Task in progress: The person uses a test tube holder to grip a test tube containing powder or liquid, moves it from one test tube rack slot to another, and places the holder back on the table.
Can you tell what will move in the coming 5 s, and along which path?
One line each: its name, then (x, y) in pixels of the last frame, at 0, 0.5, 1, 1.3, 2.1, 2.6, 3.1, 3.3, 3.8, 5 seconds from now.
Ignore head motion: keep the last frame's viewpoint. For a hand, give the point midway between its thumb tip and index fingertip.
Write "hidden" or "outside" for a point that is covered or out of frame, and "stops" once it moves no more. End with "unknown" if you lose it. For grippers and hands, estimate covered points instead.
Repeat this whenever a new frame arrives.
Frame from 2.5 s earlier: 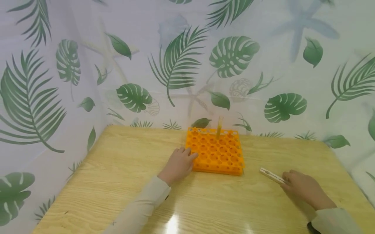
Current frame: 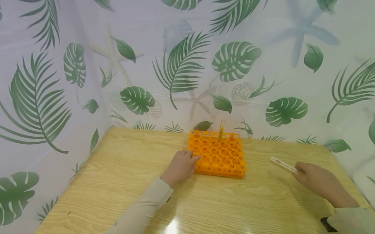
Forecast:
wooden test tube holder: (292, 169) (295, 161) (297, 154) (295, 151) (291, 141) (286, 134) (276, 127) (272, 126) (265, 121) (247, 111)
right hand: (291, 170) (293, 162) (295, 154) (294, 150) (292, 143) (289, 139) (281, 134) (276, 130) (272, 127) (252, 116)

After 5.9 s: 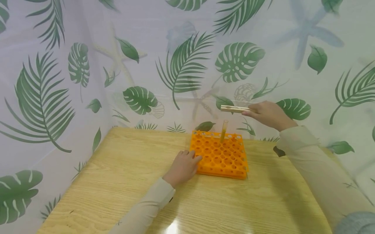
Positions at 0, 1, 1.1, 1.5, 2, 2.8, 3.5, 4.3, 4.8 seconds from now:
wooden test tube holder: (241, 110) (240, 114) (240, 114) (240, 115) (240, 116) (239, 120) (239, 122) stops
right hand: (245, 113) (244, 116) (243, 117) (243, 118) (242, 119) (243, 121) (242, 123) (243, 127) (242, 128)

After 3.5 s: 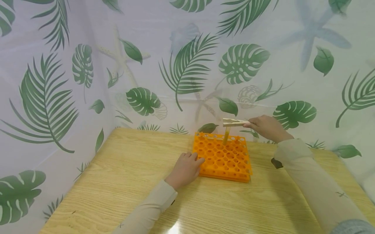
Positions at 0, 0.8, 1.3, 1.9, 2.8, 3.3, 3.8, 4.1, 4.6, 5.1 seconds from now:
wooden test tube holder: (243, 124) (242, 125) (242, 126) (241, 128) (240, 130) (240, 131) (240, 132) (240, 133) stops
right hand: (245, 125) (246, 129) (246, 130) (244, 131) (244, 131) (244, 133) (245, 136) (244, 136) stops

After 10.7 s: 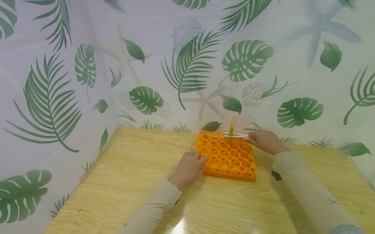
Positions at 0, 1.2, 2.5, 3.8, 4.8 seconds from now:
wooden test tube holder: (244, 136) (247, 129) (248, 131) (255, 135) (261, 142)
glass test tube with yellow contents: (231, 131) (234, 124) (235, 124) (242, 129) (248, 135)
right hand: (250, 140) (254, 134) (256, 135) (263, 141) (268, 146)

